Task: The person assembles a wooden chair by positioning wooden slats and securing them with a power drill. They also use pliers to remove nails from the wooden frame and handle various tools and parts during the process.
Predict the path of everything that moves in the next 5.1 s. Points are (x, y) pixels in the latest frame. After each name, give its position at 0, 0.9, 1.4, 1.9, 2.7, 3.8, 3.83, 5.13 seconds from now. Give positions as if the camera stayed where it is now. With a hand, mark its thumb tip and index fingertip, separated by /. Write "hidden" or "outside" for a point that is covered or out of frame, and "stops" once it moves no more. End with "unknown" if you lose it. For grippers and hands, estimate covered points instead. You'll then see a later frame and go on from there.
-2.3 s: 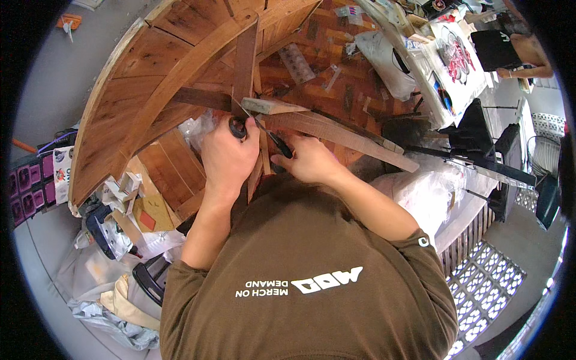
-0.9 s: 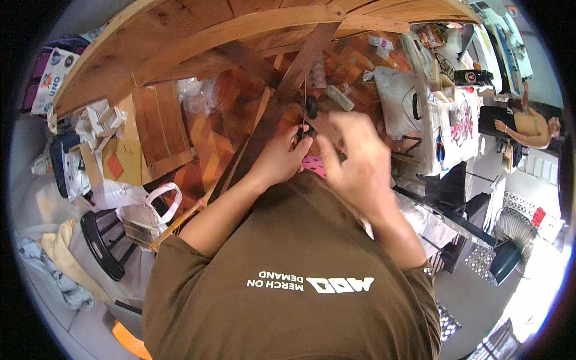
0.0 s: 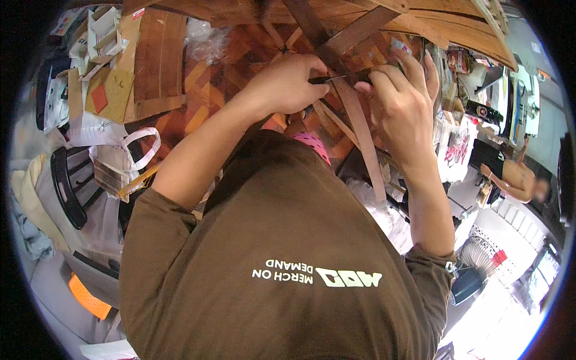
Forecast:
black-handled scissors: (364, 75) hidden hidden (321, 86) (441, 147) (448, 133) stops
needle-nose pliers: (322, 79) (318, 100) (322, 94) (348, 112) hidden (342, 141) (337, 129) (339, 93)
wooden folding table: (337, 22) (325, 22) (322, 11) outside stops
left hand: (327, 89)/(321, 71) (302, 99)/(288, 69) (304, 98)/(292, 78) (266, 78)/(268, 68) (434, 164)/(448, 154) (330, 146)/(331, 140) (329, 142)/(329, 140) (335, 83)/(338, 91)
right hand: (366, 86)/(378, 79) (346, 98)/(347, 86) (348, 79)/(355, 81) (378, 147)/(383, 128) (450, 146)/(442, 146) (361, 143)/(346, 151) (352, 132)/(336, 140) (357, 94)/(343, 83)

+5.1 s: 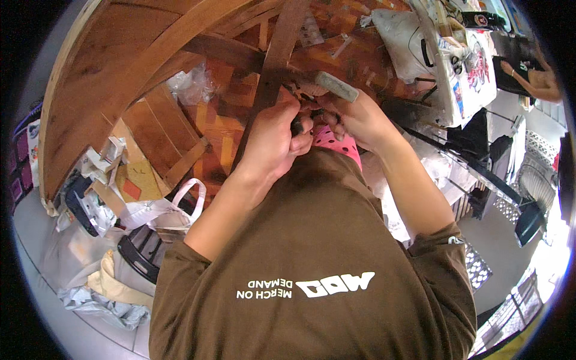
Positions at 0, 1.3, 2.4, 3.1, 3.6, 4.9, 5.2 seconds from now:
needle-nose pliers: (308, 108) (287, 119) (288, 79) (306, 91) (311, 86) (309, 84) (295, 95)
wooden folding table: (203, 49) (203, 49) (208, 32) (191, 35) (186, 37) (197, 28) (206, 22)
left hand: (297, 102)/(304, 108) (290, 103)/(277, 99) (249, 79)/(241, 74) (262, 96)/(256, 98) (262, 100)/(256, 99) (258, 94)/(252, 91) (255, 97)/(246, 92)
right hand: (326, 98)/(308, 93) (294, 118)/(292, 120) (277, 84)/(290, 87) (291, 86)/(297, 94) (293, 70)/(288, 90) (294, 72)/(280, 95) (280, 80)/(281, 79)

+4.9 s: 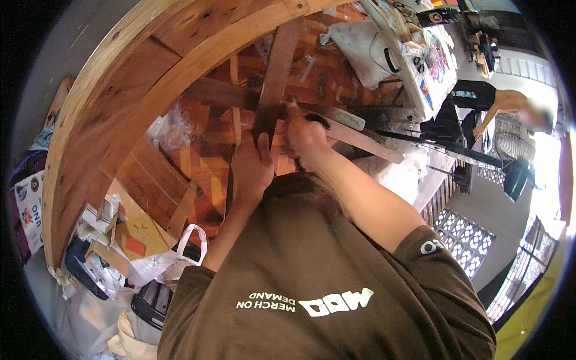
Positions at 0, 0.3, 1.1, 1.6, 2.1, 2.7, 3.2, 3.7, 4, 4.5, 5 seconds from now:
needle-nose pliers: (306, 115) (295, 128) (293, 122) (281, 112) (368, 166) (391, 132) (388, 129) (377, 171) (402, 141) (347, 200) (305, 293)
wooden folding table: (198, 72) (208, 62) (225, 35) (229, 54) (211, 97) (238, 83) (256, 86) (265, 57) (270, 105) (277, 195) (277, 195)
left hand: (263, 132)/(253, 130) (260, 136)/(248, 131) (262, 139)/(249, 128) (256, 130)/(247, 132) (259, 127)/(247, 131) (254, 128)/(236, 132) (272, 129)/(240, 128) (282, 125)/(257, 127) (295, 132)/(267, 126) (298, 231)/(292, 228) (317, 292)/(300, 272)
right hand: (291, 106)/(281, 130) (281, 116)/(279, 114) (287, 103)/(270, 120) (267, 107)/(263, 117) (363, 170)/(362, 163) (401, 115)/(378, 124) (383, 122)/(376, 124) (378, 187)/(366, 177) (401, 149)/(389, 145) (352, 200)/(349, 204) (319, 301)/(297, 295)

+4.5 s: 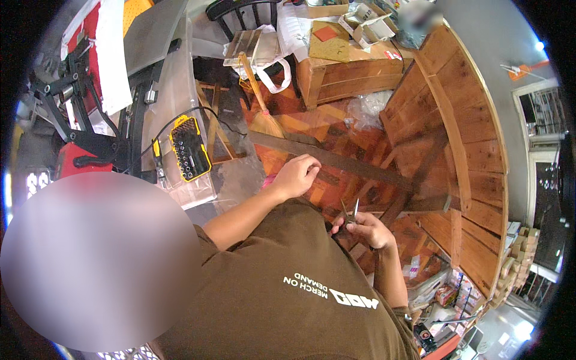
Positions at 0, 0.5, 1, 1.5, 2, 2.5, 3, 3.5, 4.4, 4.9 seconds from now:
needle-nose pliers: (348, 220) (353, 136) (346, 155) (375, 188) (402, 250) (403, 271) (369, 291) (354, 212) (361, 214) (350, 235)
left hand: (319, 169)/(318, 166) (335, 147)/(337, 146) (329, 165)/(332, 159) (353, 189)/(360, 185) (419, 219)/(414, 220) (399, 275)/(388, 268) (345, 252)/(352, 242) (192, 171)/(191, 169) (199, 130)/(195, 122) (408, 180)/(409, 177)
right hand: (348, 225)/(338, 223) (345, 142)/(333, 127) (344, 158)/(333, 148) (372, 193)/(362, 181) (398, 262)/(397, 246) (402, 275)/(395, 270) (366, 288)/(368, 282) (344, 214)/(344, 209) (353, 214)/(354, 219) (345, 233)/(344, 230)

